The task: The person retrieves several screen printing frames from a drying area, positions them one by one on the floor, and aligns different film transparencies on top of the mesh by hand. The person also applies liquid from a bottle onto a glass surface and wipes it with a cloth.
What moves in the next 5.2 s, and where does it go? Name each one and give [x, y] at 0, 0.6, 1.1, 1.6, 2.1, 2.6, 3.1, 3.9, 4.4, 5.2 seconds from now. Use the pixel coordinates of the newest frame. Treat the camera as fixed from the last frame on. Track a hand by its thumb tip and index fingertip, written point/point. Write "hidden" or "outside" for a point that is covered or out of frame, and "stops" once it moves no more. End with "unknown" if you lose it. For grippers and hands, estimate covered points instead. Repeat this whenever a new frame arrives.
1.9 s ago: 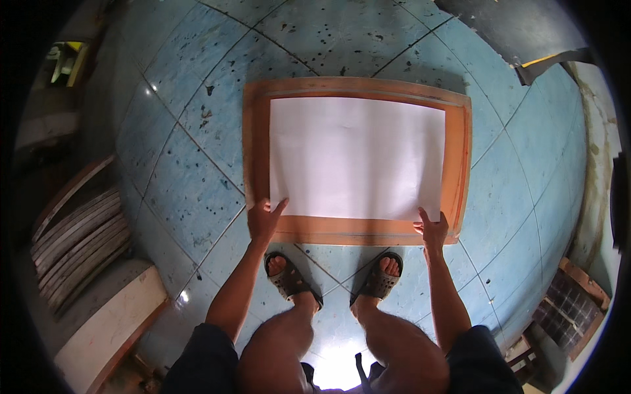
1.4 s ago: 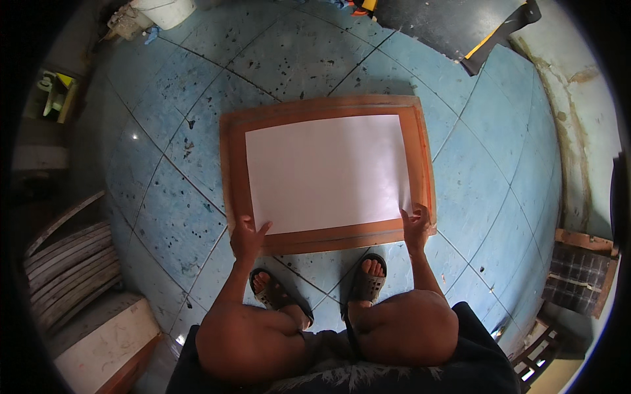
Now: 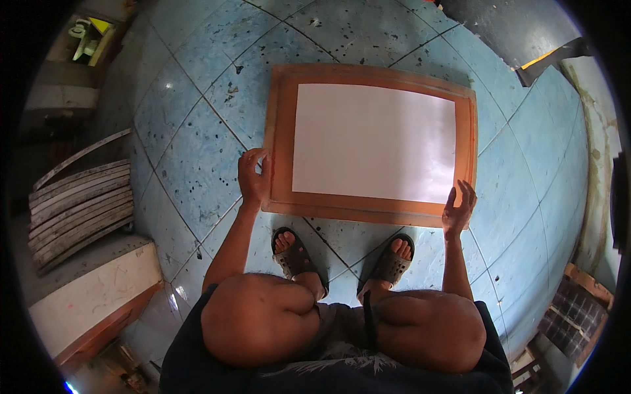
left hand: [272, 162]/[267, 151] [304, 184]/[297, 160] [306, 183]/[300, 160] [307, 183]/[301, 159] [311, 180]/[301, 159] [313, 174]/[302, 149] [321, 172]/[306, 143] [321, 172]/[306, 144] [322, 165]/[306, 141] [302, 165]/[299, 140]
right hand: [451, 190]/[458, 181] [418, 205]/[428, 187] [420, 205]/[431, 188] [420, 203]/[430, 187] [423, 198]/[432, 186] [421, 191]/[433, 174] [419, 188]/[431, 171] [417, 187]/[430, 172] [421, 176]/[433, 165] [440, 180]/[449, 161]

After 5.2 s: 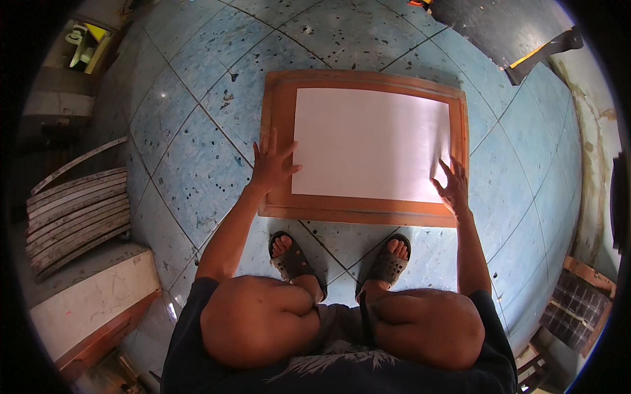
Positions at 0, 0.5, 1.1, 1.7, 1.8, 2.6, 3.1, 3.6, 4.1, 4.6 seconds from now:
left hand: [298, 167]/[295, 142] [300, 140]/[292, 119] unknown
right hand: [435, 179]/[443, 160] [453, 161]/[465, 141] [481, 331]/[493, 319] [542, 213]/[535, 217] outside/[471, 19] unknown

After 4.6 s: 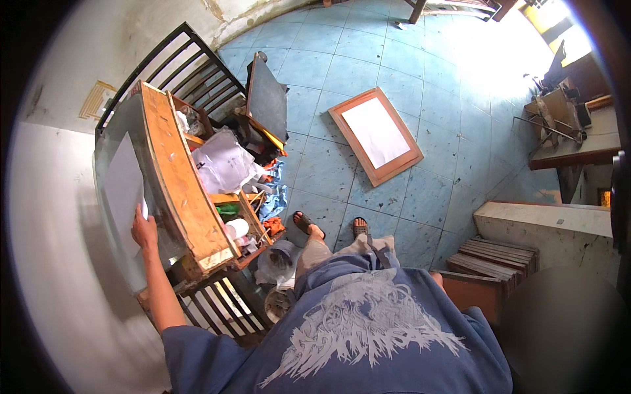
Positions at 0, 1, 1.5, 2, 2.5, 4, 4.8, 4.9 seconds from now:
white sheet with cartoon face drawing: [126, 192] [114, 204] [84, 214] [297, 110] [503, 196] [555, 73] [524, 18] [518, 10]
left hand: [147, 214]/[138, 206] [90, 225]/[89, 228] [65, 210]/[65, 211] [357, 163]/[356, 156] [504, 175]/[502, 173] [494, 57]/[486, 56] [473, 31]/[470, 34] [478, 32]/[475, 36]
right hand: [424, 275]/[426, 278] [395, 244]/[399, 245] [389, 225]/[393, 223] [424, 231]/[438, 218] [492, 217]/[494, 205] [557, 82]/[556, 83] [527, 23]/[527, 24] [520, 15]/[520, 15]

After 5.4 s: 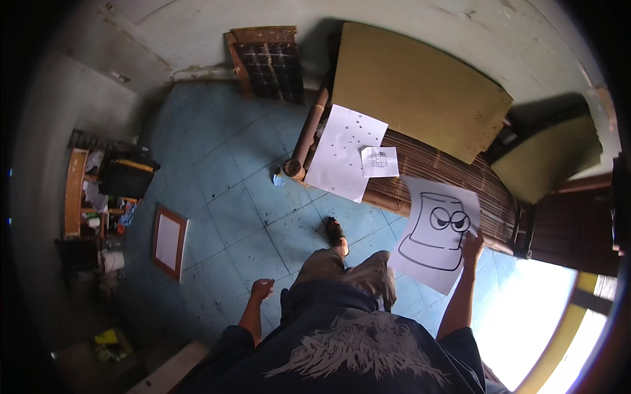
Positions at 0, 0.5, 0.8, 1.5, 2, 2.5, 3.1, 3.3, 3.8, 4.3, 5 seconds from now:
large white sheet with black lettering design: [168, 241] [168, 241] [168, 241] [168, 241] [168, 241] [168, 241] [168, 241] [168, 241] [168, 241] [167, 245] [143, 239]
white sheet with cartoon face drawing: [436, 233] [438, 191] [435, 186] [416, 184] [416, 184] hidden hidden hidden hidden hidden hidden
left hand: [272, 281]/[270, 283] [309, 281]/[302, 283] [342, 282]/[333, 284] [338, 346]/[342, 348] [244, 320]/[248, 322] [204, 319]/[209, 323] [165, 302]/[168, 306] [169, 291]/[171, 294] [177, 271]/[177, 275] [178, 270]/[179, 275] [130, 261]/[132, 260]
right hand: [466, 231]/[472, 228] [456, 205]/[457, 209] [452, 201]/[455, 210] [365, 213]/[366, 196] [296, 218]/[299, 204] [209, 205]/[213, 198] [167, 232]/[168, 223] [174, 231]/[174, 223] [182, 230]/[178, 222] [178, 230]/[174, 222] [138, 213]/[141, 212]

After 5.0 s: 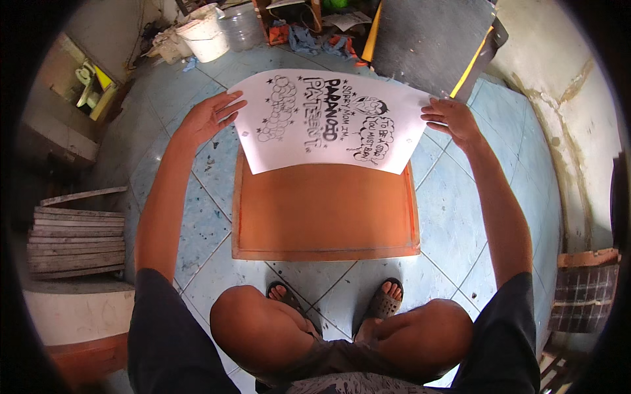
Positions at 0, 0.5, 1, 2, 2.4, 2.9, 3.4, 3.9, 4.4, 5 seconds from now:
large white sheet with black lettering design: [327, 120] [324, 119] [331, 130] [330, 129] [330, 128] [321, 109] [330, 175] [331, 188] [328, 186] [326, 185]
left hand: [227, 93]/[234, 95] [228, 87]/[222, 97] [243, 90]/[239, 99] [245, 88]/[240, 96] [244, 87]/[238, 96] [217, 105]/[212, 108] [253, 208]/[256, 209] [267, 226]/[260, 224] [263, 225]/[256, 223] [262, 224]/[255, 223]
right hand: [432, 101]/[426, 106] [430, 85]/[429, 93] [421, 89]/[425, 99] [419, 87]/[425, 96] [418, 85]/[424, 93] [437, 99]/[429, 101] [403, 211]/[403, 209] [399, 221]/[403, 222] [396, 220]/[400, 222] [395, 218]/[400, 221]

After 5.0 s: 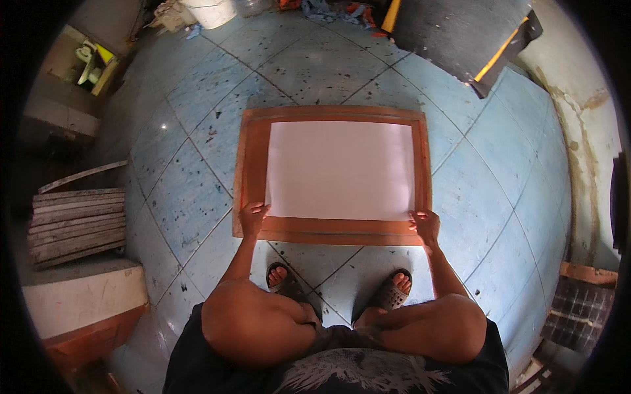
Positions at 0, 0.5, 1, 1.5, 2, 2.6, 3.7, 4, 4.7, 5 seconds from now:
left hand: [270, 207]/[262, 204] [270, 207]/[263, 204] [270, 206]/[262, 204] [269, 207]/[261, 203] [277, 205]/[271, 195] [284, 203]/[270, 187] [278, 206]/[268, 183] [278, 199]/[265, 179] [171, 325]/[169, 328] [107, 324]/[112, 318]
right hand: [411, 212]/[416, 215] [412, 212]/[415, 214] [411, 211]/[417, 214] [413, 213]/[419, 211] [409, 212]/[412, 201] [406, 212]/[412, 198] [406, 209]/[413, 191] [408, 201]/[420, 183] [514, 291]/[541, 231] [360, 374]/[409, 331]

